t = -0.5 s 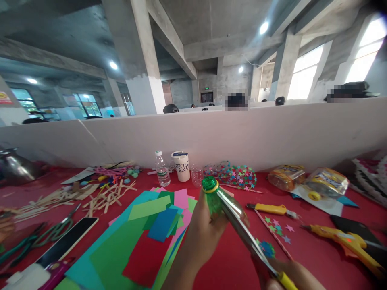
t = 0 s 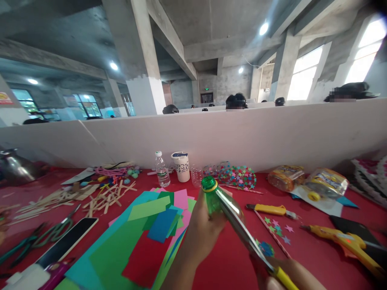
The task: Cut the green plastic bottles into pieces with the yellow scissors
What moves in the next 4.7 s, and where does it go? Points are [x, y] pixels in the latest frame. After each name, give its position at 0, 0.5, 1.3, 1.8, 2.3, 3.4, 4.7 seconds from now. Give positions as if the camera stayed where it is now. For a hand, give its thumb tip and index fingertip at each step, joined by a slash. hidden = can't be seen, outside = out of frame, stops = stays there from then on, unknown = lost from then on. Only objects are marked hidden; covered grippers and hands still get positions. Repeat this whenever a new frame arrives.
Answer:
green plastic bottle top: [219, 200] [221, 200] [250, 204] [244, 204] [249, 205] [245, 206] [197, 183]
yellow and red handled scissors: hidden [278, 217] [294, 197] [282, 202] [291, 204] hidden [261, 223]
left hand: [233, 205]/[227, 196] [230, 205]/[228, 192] [249, 204]/[255, 201] [244, 203]/[244, 204] [249, 204]/[252, 203] [246, 202]/[249, 209] [199, 182]/[199, 176]

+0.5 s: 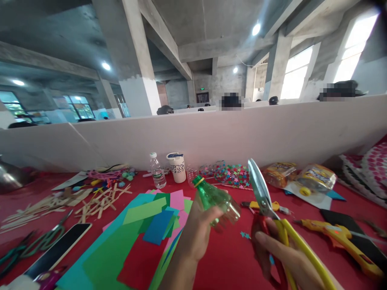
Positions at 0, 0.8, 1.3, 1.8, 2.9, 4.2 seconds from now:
green plastic bottle top: [215, 200] [242, 202] [237, 203] [242, 204] [237, 205] [191, 184]
yellow and red handled scissors: [269, 213] [284, 194] [274, 199] [281, 200] hidden [253, 220]
left hand: [223, 205]/[221, 192] [241, 202]/[247, 200] [237, 201]/[237, 203] [242, 202]/[244, 202] [238, 201]/[241, 207] [192, 182]/[192, 177]
right hand: [253, 230]/[259, 253] [262, 197]/[264, 219] [247, 209]/[254, 221] [253, 207]/[259, 229] unknown

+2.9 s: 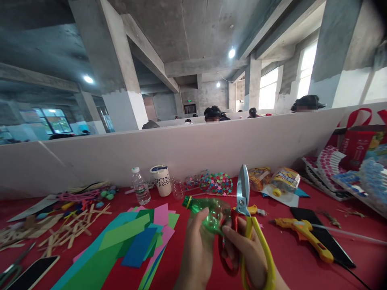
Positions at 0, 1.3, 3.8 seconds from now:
green plastic bottle top: [210, 213] [170, 197] [171, 201]
yellow and red handled scissors: hidden [227, 226] [221, 251]
left hand: [210, 209]/[213, 214] [171, 196]/[172, 190] [171, 192]/[173, 193]

